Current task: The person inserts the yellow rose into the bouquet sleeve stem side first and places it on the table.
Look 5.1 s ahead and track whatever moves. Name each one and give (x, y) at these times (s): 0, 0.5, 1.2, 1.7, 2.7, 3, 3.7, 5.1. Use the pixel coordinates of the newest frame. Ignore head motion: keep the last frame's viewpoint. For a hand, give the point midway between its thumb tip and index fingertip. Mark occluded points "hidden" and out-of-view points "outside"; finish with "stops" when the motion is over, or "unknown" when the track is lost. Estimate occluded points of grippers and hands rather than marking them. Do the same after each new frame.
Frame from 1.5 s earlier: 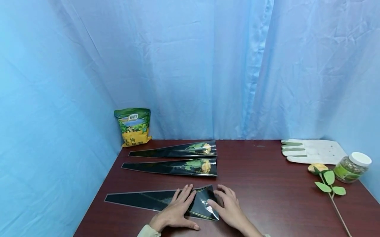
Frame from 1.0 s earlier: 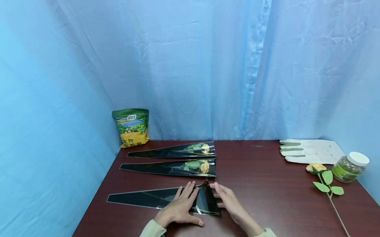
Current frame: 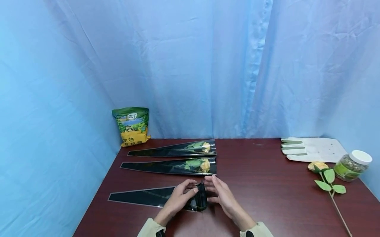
left hand: (201, 184) (199, 187) (200, 191) (201, 193) (200, 191) (200, 188) (198, 186) (202, 192)
right hand: (212, 176) (208, 175) (209, 177) (202, 178) (205, 178) (207, 179) (211, 183) (213, 184)

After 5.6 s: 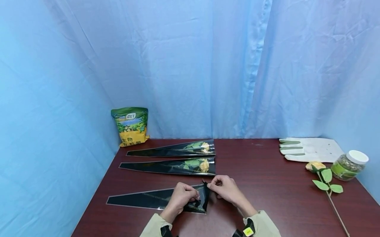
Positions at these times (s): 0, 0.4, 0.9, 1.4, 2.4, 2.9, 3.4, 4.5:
yellow rose with leafy stem: (326, 190) (326, 190) (326, 190) (326, 190) hidden hidden hidden (316, 182)
right hand: (212, 185) (215, 184) (250, 185) (304, 187) unknown

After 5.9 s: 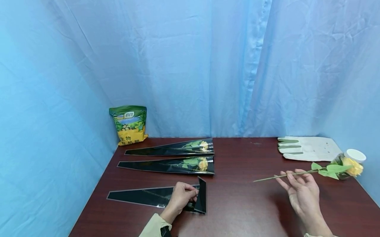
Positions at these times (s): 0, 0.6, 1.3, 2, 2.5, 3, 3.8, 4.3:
yellow rose with leafy stem: (315, 171) (291, 162) (254, 163) (234, 164) (238, 167) (238, 169) (234, 173) (231, 175)
left hand: (202, 191) (202, 191) (202, 191) (203, 191) (202, 190) (203, 187) (210, 182) (214, 178)
right hand: (294, 171) (273, 162) (239, 164) (224, 168) (228, 170) (228, 172) (225, 173) (223, 173)

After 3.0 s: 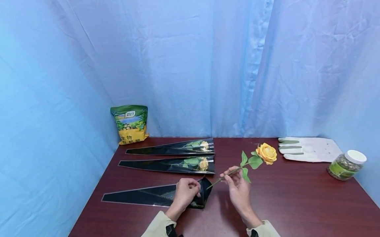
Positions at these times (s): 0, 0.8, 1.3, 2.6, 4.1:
black bouquet sleeve: (159, 196) (164, 200) (168, 195) (167, 197) (168, 194)
yellow rose with leafy stem: (239, 169) (234, 173) (232, 175) (226, 176) (221, 176)
left hand: (203, 187) (211, 182) (214, 178) (214, 176) (213, 174)

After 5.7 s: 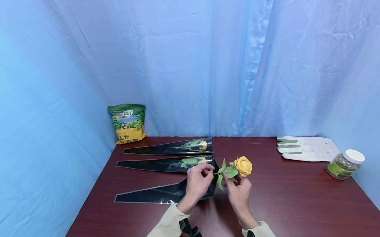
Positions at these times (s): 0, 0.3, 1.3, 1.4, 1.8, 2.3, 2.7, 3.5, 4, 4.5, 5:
black bouquet sleeve: (170, 193) (172, 192) (174, 189) stops
left hand: (216, 169) (216, 170) (212, 167) (212, 167) (216, 167) (217, 166) (219, 166) (215, 161) (211, 177) stops
right hand: (227, 170) (227, 170) (226, 175) (226, 175) (224, 173) (233, 169) (227, 171) (228, 171) (229, 169) (232, 167) (236, 164)

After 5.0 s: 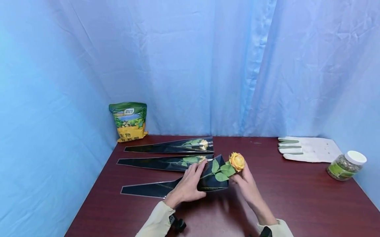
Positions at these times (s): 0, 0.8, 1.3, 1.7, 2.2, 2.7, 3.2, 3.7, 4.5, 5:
yellow rose with leafy stem: (214, 173) (214, 178) (211, 179) (208, 181) (206, 182) (204, 182) (203, 181) (201, 182) (198, 180) (198, 180)
right hand: (237, 163) (241, 164) (237, 168) (234, 170) (233, 174) (232, 175) (231, 175) (230, 176) (224, 177) (218, 179)

